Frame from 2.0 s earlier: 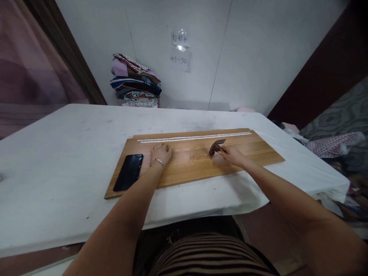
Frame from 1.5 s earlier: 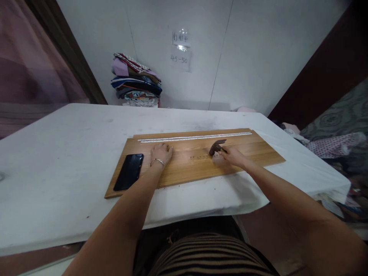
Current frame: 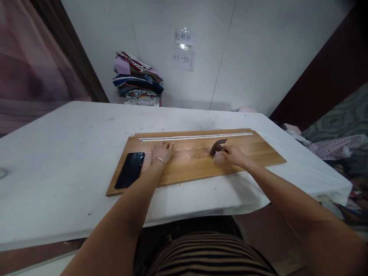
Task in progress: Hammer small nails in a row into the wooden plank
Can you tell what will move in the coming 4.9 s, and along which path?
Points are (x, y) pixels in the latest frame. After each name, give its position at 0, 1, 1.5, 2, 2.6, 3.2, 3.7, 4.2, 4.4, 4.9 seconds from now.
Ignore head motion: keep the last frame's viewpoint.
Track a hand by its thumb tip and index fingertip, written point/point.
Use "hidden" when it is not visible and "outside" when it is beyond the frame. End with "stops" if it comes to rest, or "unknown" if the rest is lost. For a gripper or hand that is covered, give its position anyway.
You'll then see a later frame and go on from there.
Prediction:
claw hammer: (219, 147) (219, 147) (222, 141) (208, 137) (201, 144) (203, 146) (204, 147) stops
left hand: (172, 143)/(170, 149) (171, 143)/(170, 149) (171, 135)/(175, 139) (215, 131)/(215, 139) (206, 145)/(203, 148) (208, 149)/(205, 153) stops
right hand: (220, 152)/(223, 156) (220, 152)/(223, 156) (219, 142)/(222, 145) (211, 146)/(204, 139) (239, 143)/(242, 144) (229, 147)/(227, 147) (223, 147)/(221, 146) stops

